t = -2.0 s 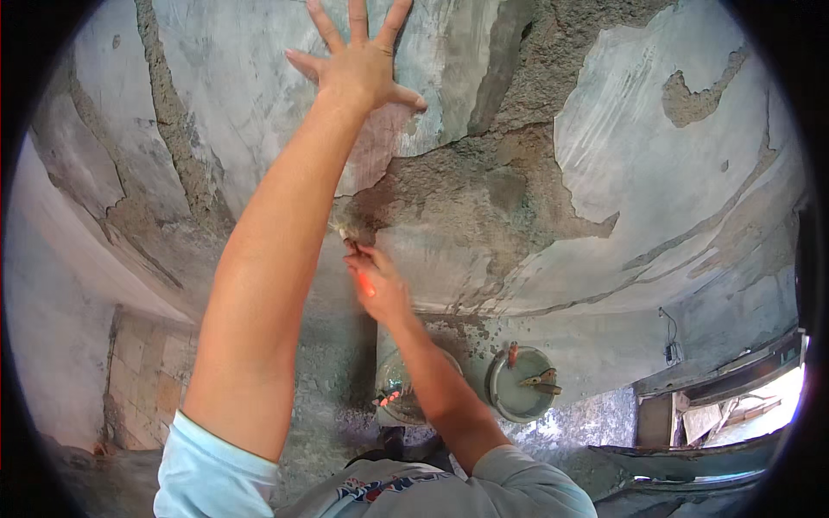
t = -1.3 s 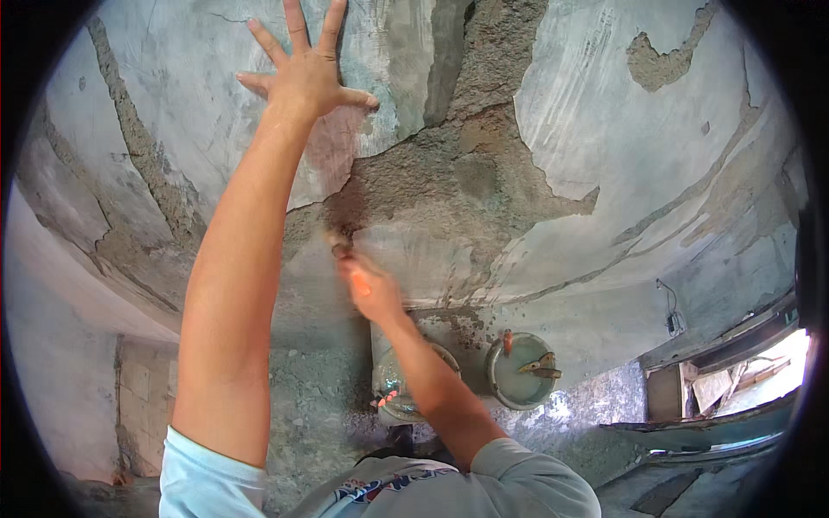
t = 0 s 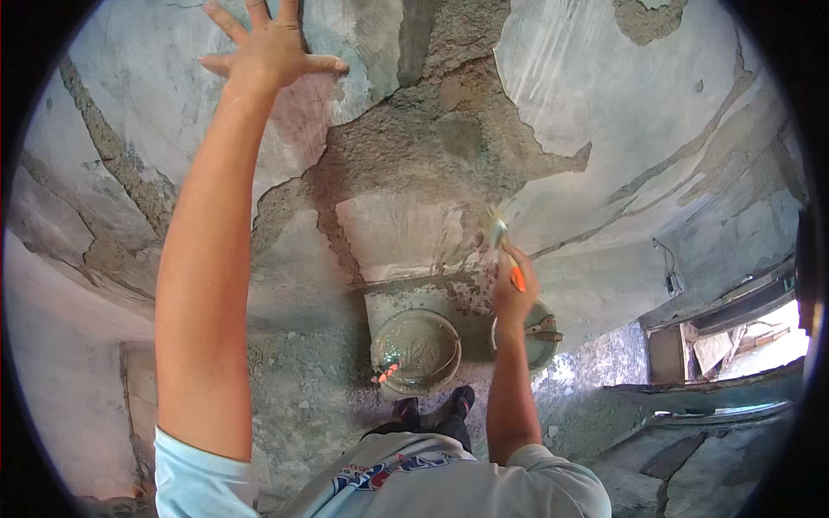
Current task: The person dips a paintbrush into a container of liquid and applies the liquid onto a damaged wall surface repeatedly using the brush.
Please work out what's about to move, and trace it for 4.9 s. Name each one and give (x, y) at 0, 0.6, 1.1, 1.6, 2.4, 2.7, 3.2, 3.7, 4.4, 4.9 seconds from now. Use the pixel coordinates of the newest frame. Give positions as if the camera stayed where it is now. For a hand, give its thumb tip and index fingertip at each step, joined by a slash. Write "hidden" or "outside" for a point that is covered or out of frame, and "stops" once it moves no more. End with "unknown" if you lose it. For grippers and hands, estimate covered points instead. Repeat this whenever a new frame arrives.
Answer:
paintbrush with orange-tipped handle: (505, 247) (370, 211) (389, 215) (450, 222) (528, 343) (533, 280) (326, 241) (492, 240) (446, 155) (402, 175)
right hand: (506, 259)/(508, 249) (373, 239)/(371, 230) (381, 237)/(383, 229) (446, 237)/(448, 229) (524, 342)/(525, 344) (531, 289)/(531, 283) (330, 256)/(327, 248) (479, 242)/(479, 237) (436, 178)/(434, 164) (401, 202)/(399, 190)

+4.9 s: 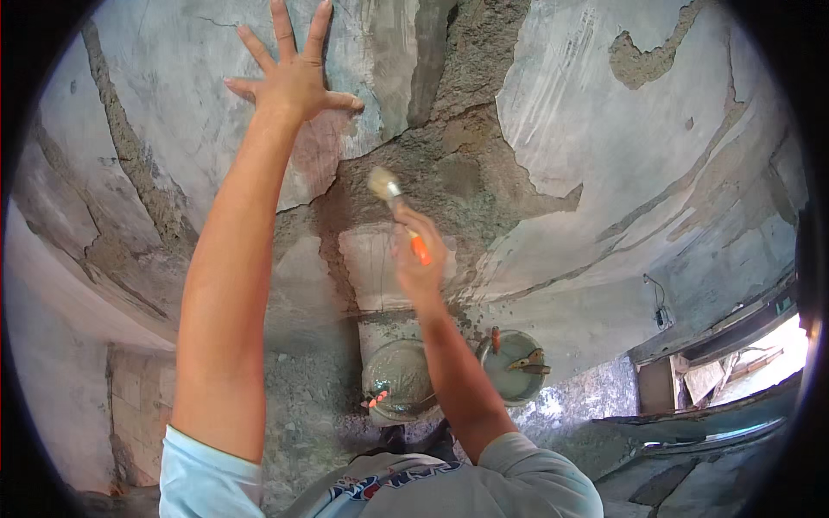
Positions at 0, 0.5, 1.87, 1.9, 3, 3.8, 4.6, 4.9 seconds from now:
paintbrush with orange-tipped handle: (400, 210) (517, 345) (465, 193) (463, 200) (528, 310) (504, 298) (489, 250) (414, 246)
left hand: (356, 117)/(325, 13) (350, 102)/(329, 10) (388, 104)/(331, 7) (388, 104)/(331, 7) (382, 89)/(308, 7) (369, 106)/(308, 6) (375, 106)/(307, 6) (369, 105)/(301, 6)
right hand: (398, 235)/(397, 224) (521, 341)/(522, 341) (480, 214)/(466, 205) (480, 222)/(466, 214) (528, 312)/(527, 308) (506, 302)/(506, 297) (482, 258)/(486, 251) (412, 266)/(413, 256)

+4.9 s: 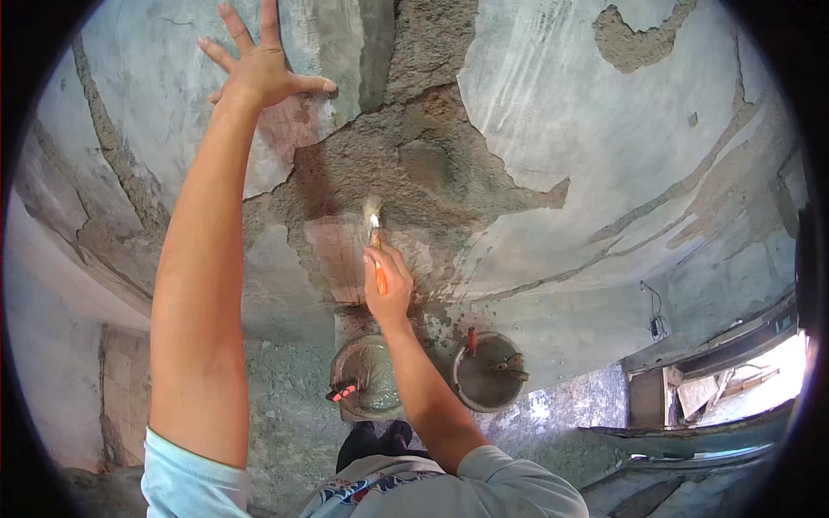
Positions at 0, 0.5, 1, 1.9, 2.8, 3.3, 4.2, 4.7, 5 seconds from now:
paintbrush with orange-tipped handle: (376, 237) (448, 258) (394, 238) (490, 372) (525, 223) (463, 158) (493, 378) (509, 214) (523, 222)
left hand: (325, 90)/outside (325, 88)/outside (326, 90)/outside (325, 94)/(273, 1) unknown
right hand: (374, 258)/(374, 248) (436, 271)/(439, 264) (391, 262)/(392, 253) (485, 372)/(489, 371) (526, 235)/(527, 227) (473, 172)/(474, 165) (488, 379)/(492, 382) (519, 234)/(516, 223) (527, 230)/(528, 223)

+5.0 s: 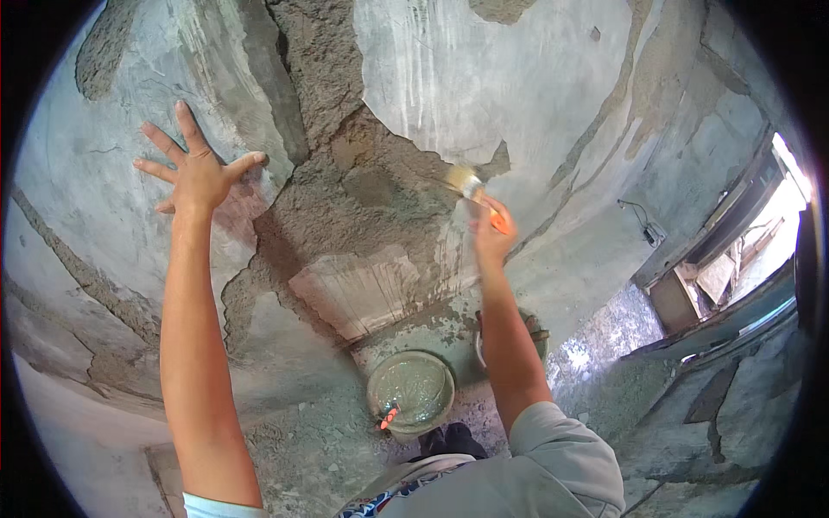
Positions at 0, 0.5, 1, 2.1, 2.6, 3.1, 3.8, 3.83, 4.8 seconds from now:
paintbrush with orange-tipped handle: (479, 197) (410, 180) (486, 220) (425, 194) (475, 275) (511, 347) (537, 199) (535, 184) (528, 176)
right hand: (485, 202)/(484, 195) (412, 186)/(410, 180) (485, 223)/(490, 217) (429, 206)/(429, 196) (476, 279)/(474, 271) (515, 352)/(518, 353) (538, 215)/(541, 203) (536, 203)/(538, 191) (528, 185)/(528, 173)

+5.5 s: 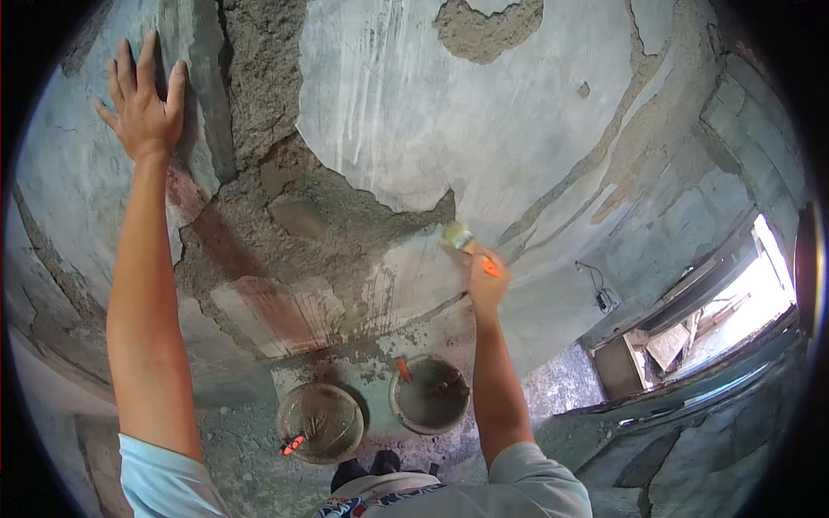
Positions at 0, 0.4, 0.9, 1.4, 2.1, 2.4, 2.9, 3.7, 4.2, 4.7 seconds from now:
paintbrush with orange-tipped handle: (471, 247) (459, 245) (451, 232) (407, 245) (410, 253) (366, 288) (430, 363) (391, 310) (464, 233) (359, 319)
right hand: (473, 252)/(473, 245) (460, 251)/(457, 244) (459, 245)/(461, 236) (408, 259)/(411, 241) (402, 271)/(406, 258) (371, 302)/(370, 288) (431, 356)/(431, 357) (399, 325)/(396, 311) (461, 252)/(463, 239) (365, 333)/(360, 324)

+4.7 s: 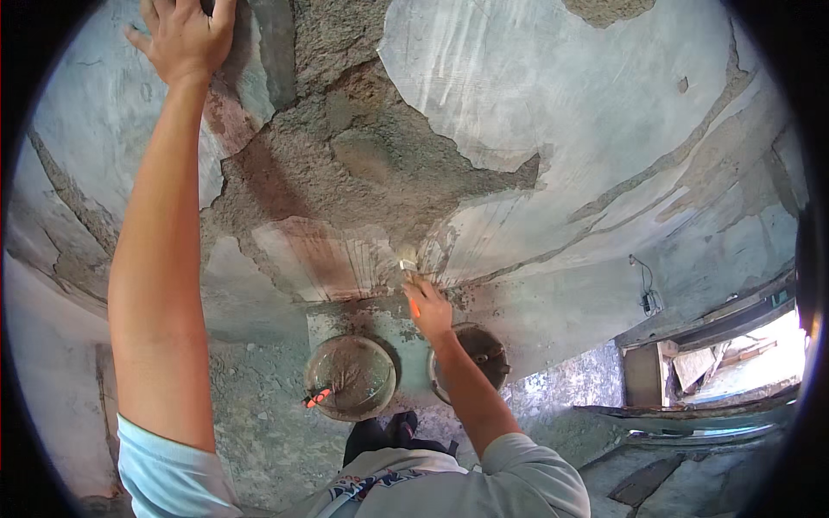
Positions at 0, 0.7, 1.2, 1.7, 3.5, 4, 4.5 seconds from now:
paintbrush with orange-tipped handle: (409, 277) (420, 262) (392, 241) (432, 296) (432, 258) (408, 297) (403, 282)
right hand: (414, 294)/(410, 283) (425, 281)/(418, 271) (394, 263)/(390, 249) (435, 306)/(435, 298) (428, 271)/(431, 267) (407, 303)/(412, 306) (406, 295)/(408, 293)

